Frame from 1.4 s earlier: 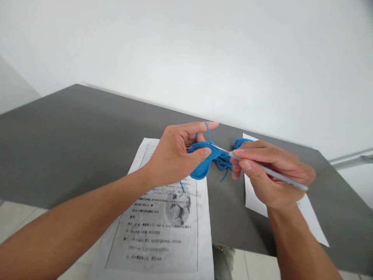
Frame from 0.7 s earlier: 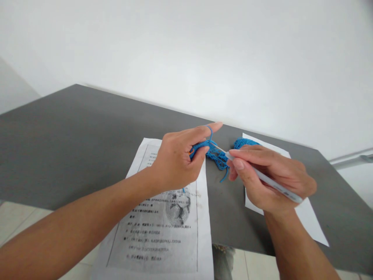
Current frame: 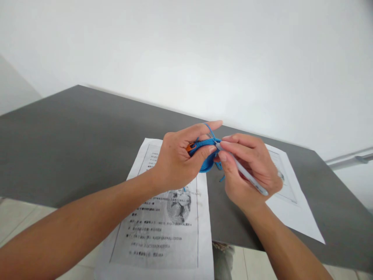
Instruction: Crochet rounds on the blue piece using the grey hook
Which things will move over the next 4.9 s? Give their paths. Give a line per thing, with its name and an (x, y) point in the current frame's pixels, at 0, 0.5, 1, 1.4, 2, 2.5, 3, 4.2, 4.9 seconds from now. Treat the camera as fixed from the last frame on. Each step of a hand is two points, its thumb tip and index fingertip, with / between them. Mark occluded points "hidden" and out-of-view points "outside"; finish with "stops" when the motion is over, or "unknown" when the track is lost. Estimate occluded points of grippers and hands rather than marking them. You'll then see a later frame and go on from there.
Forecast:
blue crochet piece: (206, 159) (203, 162) (199, 159) (200, 159) (194, 157) (194, 157) (198, 158) (202, 160) (199, 157)
grey crochet hook: (240, 167) (237, 163) (227, 170) (230, 172) (232, 172) (244, 173) (236, 152) (239, 167) (222, 170)
left hand: (212, 147)/(222, 131) (219, 145)/(217, 128) (222, 146)/(213, 126) (219, 146)/(216, 126) (208, 146)/(210, 131) (206, 149)/(211, 140) (208, 148)/(214, 141) (214, 148)/(216, 130) (218, 142)/(212, 125)
right hand: (219, 152)/(219, 145) (219, 154)/(218, 147) (212, 159)/(211, 149) (213, 164)/(212, 160) (217, 168)/(209, 167) (223, 166)/(221, 160) (235, 146)/(227, 145) (223, 157)/(221, 154) (210, 159)/(207, 150)

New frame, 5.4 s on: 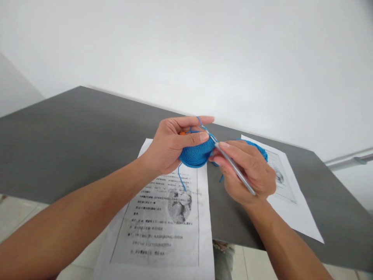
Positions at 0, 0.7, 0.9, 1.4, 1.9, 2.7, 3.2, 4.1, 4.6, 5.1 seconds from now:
blue crochet piece: (196, 152) (192, 154) (191, 154) (190, 155) (191, 156) (207, 158) (207, 160) (204, 159) (204, 155) (201, 144)
grey crochet hook: (229, 160) (243, 161) (244, 162) (244, 163) (249, 156) (235, 147) (240, 150) (250, 155) (249, 158) (247, 159)
left hand: (215, 137)/(214, 121) (209, 144)/(212, 132) (207, 145)/(212, 135) (207, 149)/(210, 138) (208, 150)/(211, 143) (220, 151)/(219, 145) (222, 151)/(219, 131) (217, 151)/(217, 131) (211, 144)/(218, 131) (206, 142)/(218, 129)
right hand: (212, 159)/(220, 144) (222, 161)/(228, 149) (224, 162)/(228, 151) (224, 164)/(228, 154) (240, 155)/(240, 147) (229, 145)/(230, 139) (228, 150)/(233, 141) (234, 153)/(236, 146) (229, 156)/(234, 147) (225, 152)/(230, 143)

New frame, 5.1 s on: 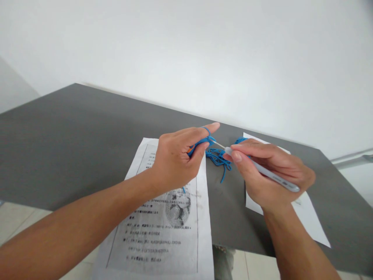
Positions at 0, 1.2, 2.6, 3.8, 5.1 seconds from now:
blue crochet piece: (199, 145) (206, 159) (199, 143) (204, 155) (202, 151)
grey crochet hook: (255, 165) (246, 156) (247, 168) (231, 170) (236, 169)
left hand: (206, 143)/(219, 127) (222, 148)/(217, 126) (204, 140)/(216, 128) (226, 139)/(220, 117) (223, 139)/(217, 113)
right hand: (228, 155)/(234, 145) (236, 147)/(236, 141) (221, 156)/(222, 148) (211, 161)/(211, 154) (216, 161)/(218, 149)

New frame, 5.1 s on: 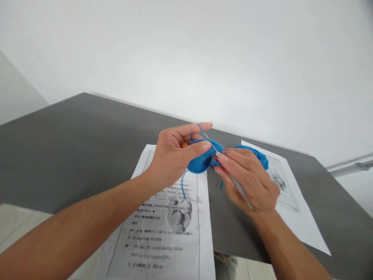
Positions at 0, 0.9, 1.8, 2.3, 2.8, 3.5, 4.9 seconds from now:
blue crochet piece: (202, 159) (196, 153) (197, 159) (196, 159) (204, 161) (204, 165) (202, 159)
grey crochet hook: (230, 173) (236, 178) (243, 181) (249, 166) (237, 157) (243, 160) (252, 170)
left hand: (219, 149)/(214, 127) (201, 148)/(210, 147) (202, 156)/(212, 153) (204, 154)/(214, 148) (213, 154)/(217, 146) (213, 154)/(214, 130) (207, 152)/(213, 128)
right hand: (214, 167)/(214, 157) (224, 174)/(214, 166) (227, 174)/(220, 167) (233, 161)/(233, 155) (233, 150)/(228, 151) (236, 155)/(233, 152) (231, 163)/(234, 154)

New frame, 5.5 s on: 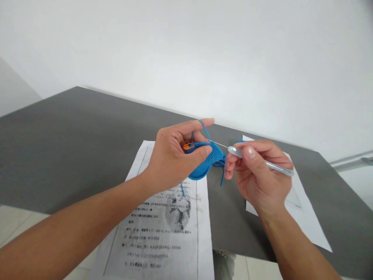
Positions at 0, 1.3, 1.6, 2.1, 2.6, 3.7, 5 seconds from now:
blue crochet piece: (205, 162) (202, 158) (201, 154) (196, 145) (204, 160) (201, 157) (196, 158)
grey crochet hook: (252, 157) (260, 168) (258, 169) (240, 176) (247, 160) (239, 175) (248, 153)
left hand: (213, 151)/(215, 124) (207, 147)/(215, 129) (207, 145)/(214, 126) (201, 144)/(207, 143) (222, 147)/(217, 122) (221, 146)/(215, 123) (209, 146)/(214, 135)
right hand: (243, 149)/(239, 147) (233, 160)/(237, 151) (231, 157)/(233, 151) (220, 162)/(216, 160) (228, 153)/(230, 146) (220, 167)/(220, 159) (244, 146)/(233, 147)

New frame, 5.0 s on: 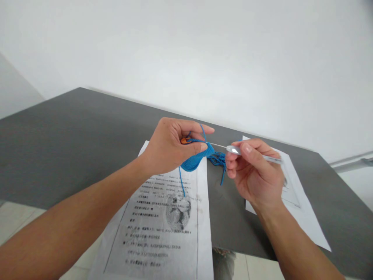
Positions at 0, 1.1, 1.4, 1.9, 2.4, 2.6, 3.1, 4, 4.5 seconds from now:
blue crochet piece: (195, 157) (193, 155) (195, 155) (195, 156) (193, 157) (191, 158) (187, 161) (187, 163) (200, 162)
grey crochet hook: (245, 152) (225, 170) (241, 162) (248, 162) (253, 163) (255, 166) (255, 174) (260, 172) (239, 156)
left hand: (207, 145)/(213, 136) (218, 138)/(215, 124) (219, 141)/(217, 125) (218, 143)/(217, 132) (216, 146)/(215, 137) (214, 149)/(213, 141) (209, 155)/(210, 149) (209, 158)/(210, 154) (218, 152)/(211, 149)
right hand: (241, 146)/(230, 147) (208, 164)/(212, 154) (218, 162)/(230, 143) (226, 161)/(233, 146) (235, 163)/(239, 150) (232, 165)/(237, 152) (229, 171)/(233, 160) (235, 170)/(237, 160) (230, 147)/(226, 144)

